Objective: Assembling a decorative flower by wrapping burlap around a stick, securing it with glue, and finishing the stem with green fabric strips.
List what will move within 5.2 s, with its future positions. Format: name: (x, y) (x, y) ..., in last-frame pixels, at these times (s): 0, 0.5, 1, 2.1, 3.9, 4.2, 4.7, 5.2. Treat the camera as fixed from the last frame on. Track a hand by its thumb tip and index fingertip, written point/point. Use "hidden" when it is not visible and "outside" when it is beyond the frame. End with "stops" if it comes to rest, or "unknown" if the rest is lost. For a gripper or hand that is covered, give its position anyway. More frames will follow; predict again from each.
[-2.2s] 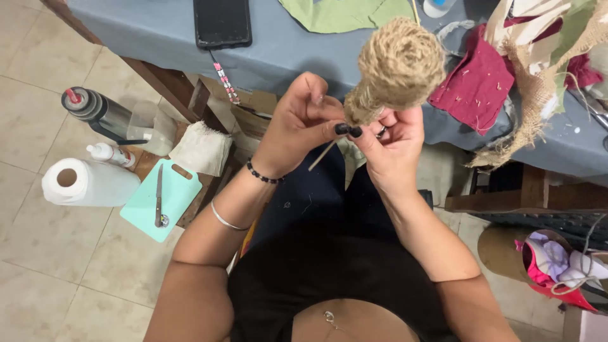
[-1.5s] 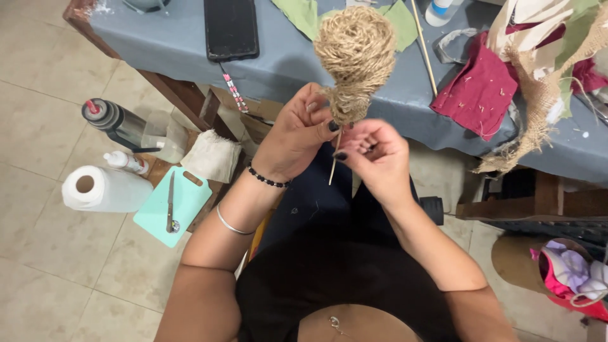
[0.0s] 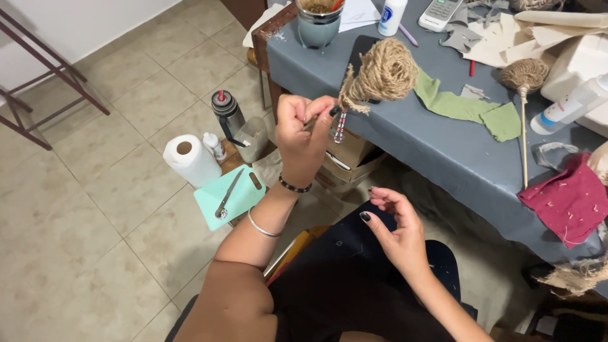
jute twine flower on a wooden stick: (371, 84) (301, 69) (299, 56) (435, 113) (458, 109) (476, 129) (481, 137) (481, 138)
metal scissors: outside outside outside outside outside (504, 220) (485, 201) (472, 188)
left hand: (333, 104)/(305, 120) (293, 109)/(293, 67) (298, 105)/(281, 72) (386, 121)/(363, 121) (393, 128)/(379, 127) (391, 132)/(399, 137) (386, 145)/(402, 146) (384, 144)/(403, 146)
right hand: (363, 215)/(376, 191) (373, 223)/(382, 197) (371, 223)/(380, 197) (588, 244)/(574, 253) outside (562, 324)/(580, 308) (560, 314)/(586, 299) (558, 313)/(592, 300)

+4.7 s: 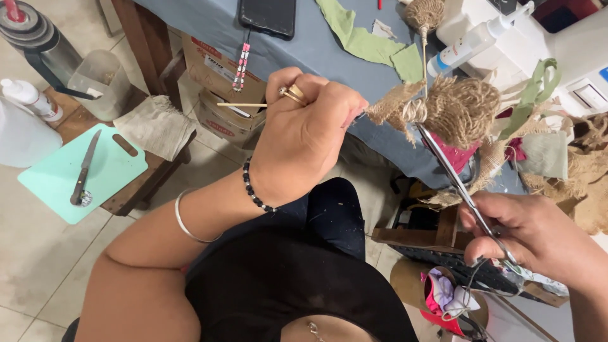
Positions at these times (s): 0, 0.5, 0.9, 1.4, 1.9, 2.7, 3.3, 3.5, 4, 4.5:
jute twine flower on a wooden stick: (435, 108) (437, 110) (436, 110) (446, 120) (444, 121) (441, 121) (390, 92) (346, 102) (375, 118) (424, 119)
metal scissors: (470, 204) (475, 203) (477, 211) (487, 209) (489, 209) (511, 210) (563, 185) outside (607, 210) (553, 183)
left hand: (321, 115)/(347, 119) (319, 114)/(348, 120) (316, 114)/(346, 120) (319, 121)/(347, 126) (322, 119)/(347, 126) (344, 109)/(344, 116) (326, 103)/(310, 104) (306, 115)/(296, 109) (328, 124)/(323, 120) (343, 116)/(352, 122)
right hand: (467, 254)/(478, 233) (464, 252)/(482, 234) (477, 273)/(483, 245) (475, 258)/(492, 242) (475, 259)/(493, 240) (490, 268)/(500, 248) (494, 250)/(475, 217) (522, 261)/(516, 222) (536, 244)/(542, 228) unknown

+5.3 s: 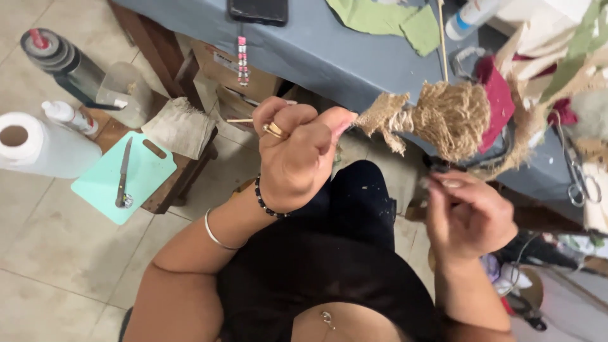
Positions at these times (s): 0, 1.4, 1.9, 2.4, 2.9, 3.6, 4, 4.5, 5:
jute twine flower on a wooden stick: (427, 118) (416, 107) (364, 48) (369, 56) (370, 61) (358, 76) (362, 88) (359, 94) (365, 101)
left hand: (348, 116)/(327, 140) (343, 124)/(312, 131) (352, 116)/(312, 105) (356, 118)/(318, 112) (358, 121)/(315, 117) (345, 131)/(310, 114) (352, 137)/(323, 119) (355, 145)/(331, 121) (353, 154)/(341, 99)
right hand: (421, 188)/(449, 188) (431, 156)/(442, 150) (364, 160)/(371, 149) (365, 138)/(372, 126) (364, 134)/(367, 126) (345, 157)/(346, 135) (355, 144)/(351, 143) (355, 147)/(354, 152) (362, 154)/(359, 157)

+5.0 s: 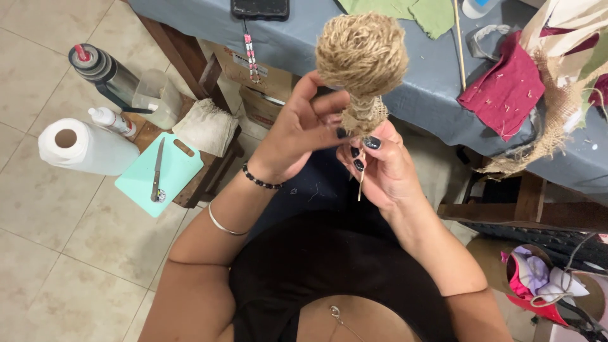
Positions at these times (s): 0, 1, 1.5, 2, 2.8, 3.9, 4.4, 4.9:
jute twine flower on a wooden stick: (363, 84) (357, 88) (333, 62) (333, 77) (329, 104) (343, 103) (387, 80) (407, 65)
left hand: (349, 137)/(337, 82) (355, 149)/(354, 138) (349, 124)/(349, 115) (356, 130)/(347, 128) (331, 134)/(330, 125) (356, 156)/(352, 143) (323, 133)/(332, 75) (376, 115)/(374, 101)
right hand: (364, 139)/(361, 143) (353, 145)/(352, 150) (352, 142)/(386, 130) (356, 138)/(398, 140) (346, 154)/(378, 136) (347, 149)/(355, 127) (364, 147)/(374, 99) (379, 110)/(401, 99)

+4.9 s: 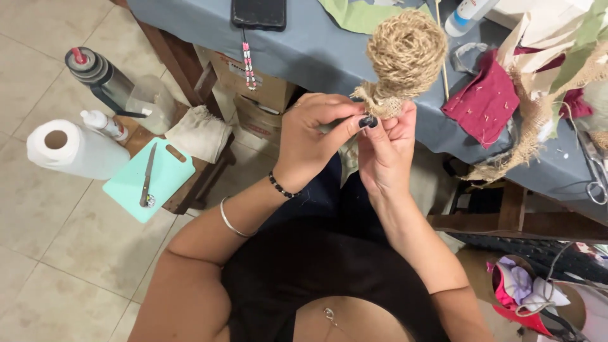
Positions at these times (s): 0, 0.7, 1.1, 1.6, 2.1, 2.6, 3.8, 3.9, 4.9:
jute twine flower on a wooden stick: (395, 76) (377, 77) (371, 68) (375, 69) (376, 77) (381, 78) (364, 80) (363, 84) (359, 91)
left hand: (367, 121)/(365, 108) (360, 124)/(355, 115) (357, 116)/(352, 110) (357, 119)/(355, 114) (353, 118)/(356, 110) (342, 118)/(346, 106) (356, 124)/(351, 119) (354, 128)/(349, 124) (337, 127)/(335, 124)
right hand: (369, 117)/(390, 108) (367, 122)/(397, 124) (364, 124)/(405, 122) (364, 127)/(399, 128) (364, 124)/(401, 122) (366, 126)/(403, 123) (366, 132)/(403, 125) (369, 130)/(402, 123) (391, 128)/(403, 117)

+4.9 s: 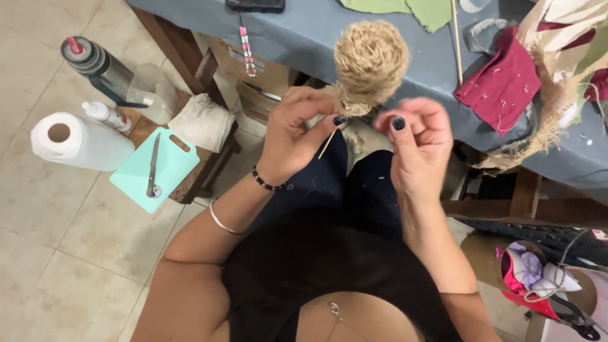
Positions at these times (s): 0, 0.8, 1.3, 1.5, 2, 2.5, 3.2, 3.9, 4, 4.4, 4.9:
jute twine flower on a wooden stick: (363, 80) (357, 75) (268, 67) (157, 36) (81, 10) (177, 31) (243, 40) (307, 64) (306, 66) (331, 68) (321, 68)
left hand: (339, 119)/(337, 115) (345, 120)/(341, 116) (254, 94)/(258, 91) (185, 88)/(195, 77) (92, 71)/(102, 68) (172, 89)/(175, 74) (276, 99)/(279, 99) (321, 122)/(317, 117) (321, 123)/(317, 119) (333, 125)/(327, 118) (330, 123)/(327, 123)
right hand: (398, 119)/(411, 106) (358, 129)/(392, 124) (336, 148)/(341, 131) (311, 167)/(312, 154) (308, 172)/(306, 161) (309, 175)/(306, 162) (307, 167)/(318, 145) (324, 133)/(332, 117) (324, 133)/(331, 117) (333, 131)/(353, 115) (339, 126)/(347, 121)

